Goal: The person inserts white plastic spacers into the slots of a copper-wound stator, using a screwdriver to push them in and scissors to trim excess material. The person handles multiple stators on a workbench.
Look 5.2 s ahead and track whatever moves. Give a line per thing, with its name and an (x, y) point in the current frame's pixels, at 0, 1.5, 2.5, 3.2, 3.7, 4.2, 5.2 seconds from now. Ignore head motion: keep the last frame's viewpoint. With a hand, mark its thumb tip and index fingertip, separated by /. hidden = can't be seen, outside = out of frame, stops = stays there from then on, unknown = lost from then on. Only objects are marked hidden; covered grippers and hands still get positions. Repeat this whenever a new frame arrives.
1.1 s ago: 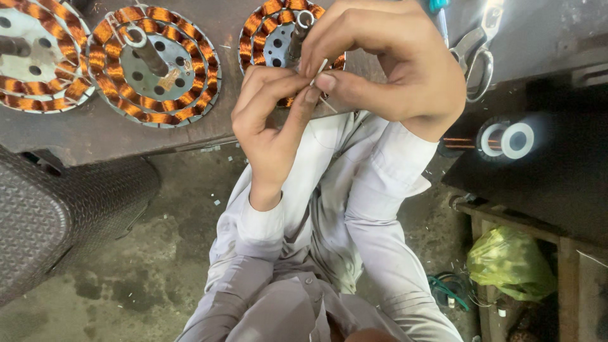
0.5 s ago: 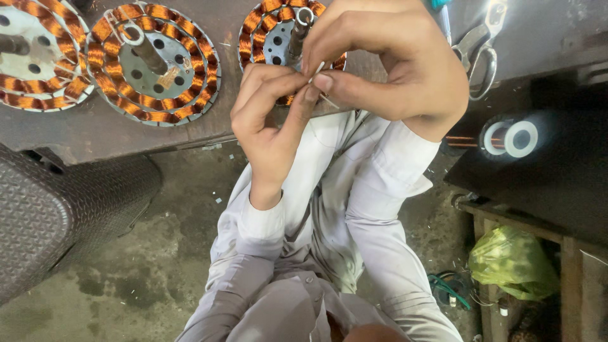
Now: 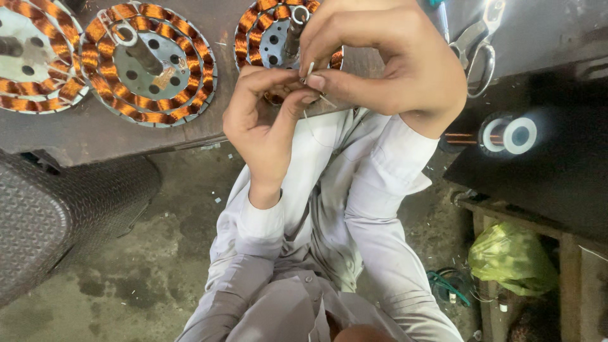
small white plastic spacer tube: (309, 72) (330, 63) (318, 64) (315, 59) hidden hidden hidden
left hand: (312, 89)/(295, 73) (317, 85)/(311, 74) (320, 81)/(312, 73) (318, 77)/(307, 68) (317, 66)/(310, 56) (326, 58)/(320, 37) (305, 53)/(299, 36)
right hand: (326, 80)/(321, 70) (342, 71)/(342, 60) (331, 75)/(336, 63) (326, 69)/(332, 55) (332, 40)/(332, 22) (341, 40)/(337, 21) (300, 328)/(234, 316)

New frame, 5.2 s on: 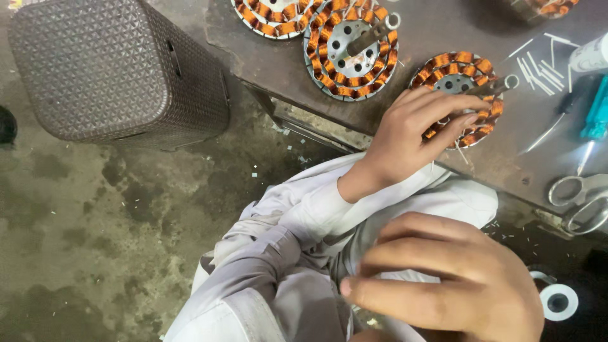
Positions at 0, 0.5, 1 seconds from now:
left hand: (472, 122)/(478, 107) (459, 129)/(468, 116) (430, 172)/(438, 175)
right hand: (377, 332)/(345, 283) outside unknown

